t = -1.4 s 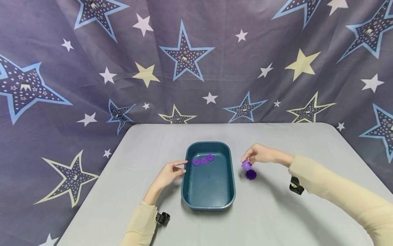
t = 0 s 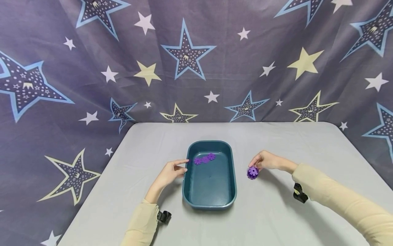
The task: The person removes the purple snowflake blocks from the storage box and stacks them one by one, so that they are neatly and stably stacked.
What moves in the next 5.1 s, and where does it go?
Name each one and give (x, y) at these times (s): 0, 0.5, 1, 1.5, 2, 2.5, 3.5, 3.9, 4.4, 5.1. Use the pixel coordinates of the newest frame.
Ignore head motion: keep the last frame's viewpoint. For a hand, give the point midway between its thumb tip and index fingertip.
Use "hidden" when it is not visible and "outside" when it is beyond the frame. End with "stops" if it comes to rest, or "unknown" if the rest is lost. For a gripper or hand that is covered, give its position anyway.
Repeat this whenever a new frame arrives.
right hand: (249, 166) (250, 166) (250, 167) (250, 168) (251, 164) (245, 157) (223, 149) (216, 150) (211, 153) (206, 156)

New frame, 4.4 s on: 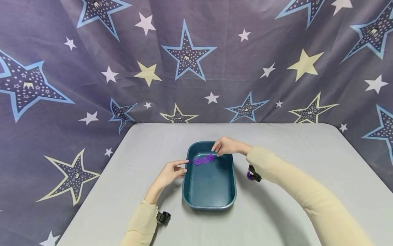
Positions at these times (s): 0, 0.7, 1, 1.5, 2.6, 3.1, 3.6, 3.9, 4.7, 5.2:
purple snowflake block: (211, 158) (211, 158) (211, 158) (211, 158) (211, 160) (211, 161) (214, 159) (216, 158) (226, 158) (236, 156)
right hand: (211, 154) (206, 156) (206, 157) (205, 158) (207, 161) (208, 162) (211, 155) (212, 154) (220, 153) (232, 151)

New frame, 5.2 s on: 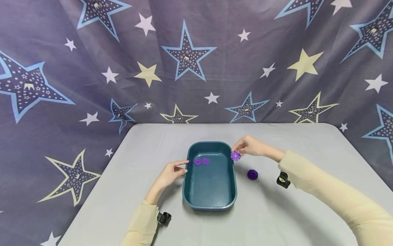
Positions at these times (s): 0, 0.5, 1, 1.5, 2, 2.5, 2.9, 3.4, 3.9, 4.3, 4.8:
purple snowflake block: (236, 156) (245, 159) (251, 165) (253, 170) (254, 172) stops
right hand: (232, 151) (242, 155) (248, 161) (250, 165) (250, 168) (250, 168) (250, 168) (250, 169) (250, 167) (245, 161) (233, 154)

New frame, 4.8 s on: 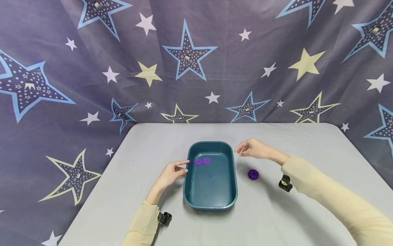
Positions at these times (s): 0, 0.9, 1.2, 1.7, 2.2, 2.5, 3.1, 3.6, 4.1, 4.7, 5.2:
right hand: (234, 153) (217, 152) (211, 155) (207, 158) (204, 160) (203, 161) (202, 162) (202, 163) (204, 164) (207, 162) (208, 158)

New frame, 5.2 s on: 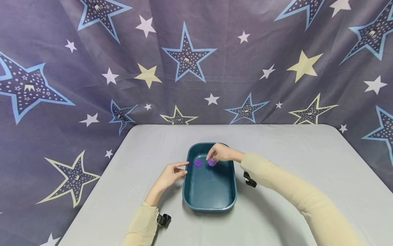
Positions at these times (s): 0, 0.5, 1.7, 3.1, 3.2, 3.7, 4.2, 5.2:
purple snowflake block: (212, 161) (221, 159) (247, 166) (253, 173) stops
right hand: (207, 159) (215, 156) (242, 164) (249, 169) (249, 169) (249, 170) (249, 170) (247, 165)

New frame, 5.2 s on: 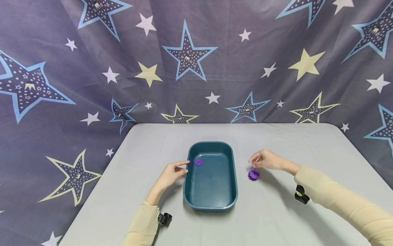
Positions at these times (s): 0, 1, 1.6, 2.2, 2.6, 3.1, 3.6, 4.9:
right hand: (248, 164) (231, 153) (217, 150) (203, 156) (198, 158) (194, 159) (193, 160) (194, 164)

